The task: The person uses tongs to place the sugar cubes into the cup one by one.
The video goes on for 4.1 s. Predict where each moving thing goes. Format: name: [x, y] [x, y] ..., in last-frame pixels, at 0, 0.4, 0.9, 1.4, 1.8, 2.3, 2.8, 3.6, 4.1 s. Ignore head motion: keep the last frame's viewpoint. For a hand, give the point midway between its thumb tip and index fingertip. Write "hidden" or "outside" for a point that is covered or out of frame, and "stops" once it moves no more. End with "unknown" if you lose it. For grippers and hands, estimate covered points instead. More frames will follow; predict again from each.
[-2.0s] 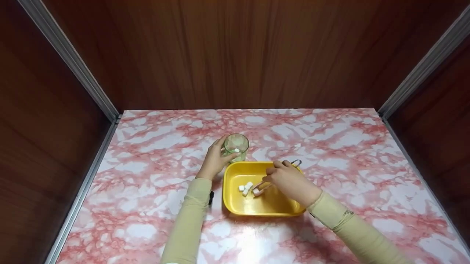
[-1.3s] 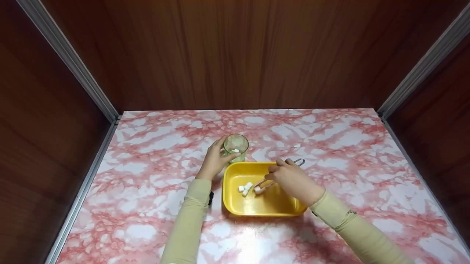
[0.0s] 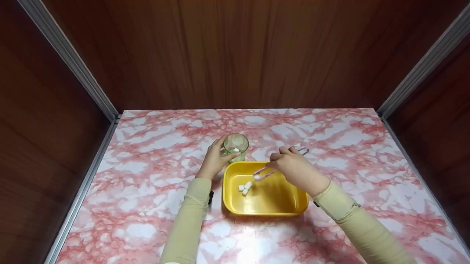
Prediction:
pink tongs: [281, 164] [279, 158] [277, 150] [276, 143] [274, 138] [271, 136] stops
white sugar cube: [257, 177] [256, 172] [252, 163] [250, 155] [248, 148] [246, 145] [245, 144] [245, 144] hidden
right hand: [277, 166] [276, 159] [274, 150] [272, 143] [269, 138] [266, 137] stops

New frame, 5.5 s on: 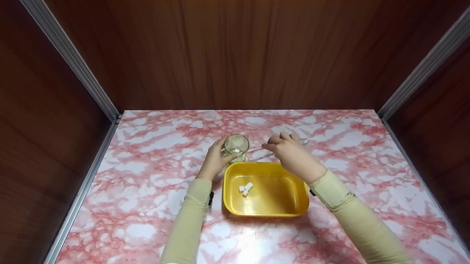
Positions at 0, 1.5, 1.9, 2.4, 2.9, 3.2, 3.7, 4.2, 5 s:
pink tongs: [278, 149] [274, 172] [274, 172] [273, 172] [273, 173] [273, 173] [273, 173] [274, 174] [279, 172]
right hand: [273, 146] [272, 173] [272, 173] [271, 173] [271, 173] [270, 174] [270, 174] [271, 175] [275, 173]

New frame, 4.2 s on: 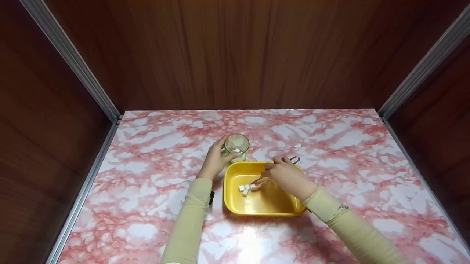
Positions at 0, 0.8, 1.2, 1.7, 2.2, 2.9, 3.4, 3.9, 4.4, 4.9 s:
pink tongs: [275, 173] [279, 171] [282, 168] [285, 165] [286, 162] [286, 154] [283, 147] [278, 140] [273, 139] [270, 137]
white sugar cube: [253, 186] [256, 183] [258, 181] [260, 176] [260, 173] [259, 165] [255, 157] [250, 150] [245, 148] [243, 145]
right hand: [272, 174] [276, 172] [279, 170] [281, 166] [282, 164] [283, 154] [278, 146] [272, 140] [268, 138] [265, 137]

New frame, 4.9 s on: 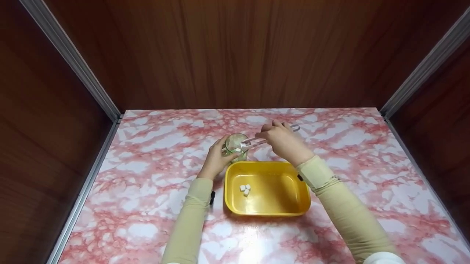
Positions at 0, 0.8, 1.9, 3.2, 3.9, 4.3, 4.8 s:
pink tongs: [271, 136] [271, 137] [272, 136] [279, 155] [275, 170] [274, 174] [273, 175]
right hand: [266, 136] [266, 137] [267, 136] [274, 153] [273, 168] [271, 174] [270, 175]

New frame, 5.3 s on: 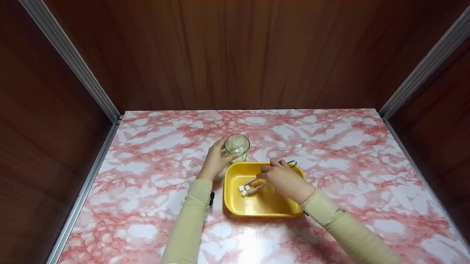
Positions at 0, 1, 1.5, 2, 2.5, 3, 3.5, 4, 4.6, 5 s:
pink tongs: [270, 176] [270, 176] [272, 176] [277, 171] [279, 160] [281, 149] [277, 144] [272, 139] stops
white sugar cube: [247, 188] [248, 189] [251, 189] [254, 183] [255, 171] [254, 159] [250, 152] [245, 147] [244, 145] [242, 149]
right hand: [268, 177] [267, 179] [269, 178] [273, 172] [277, 160] [277, 148] [274, 142] [268, 138] stops

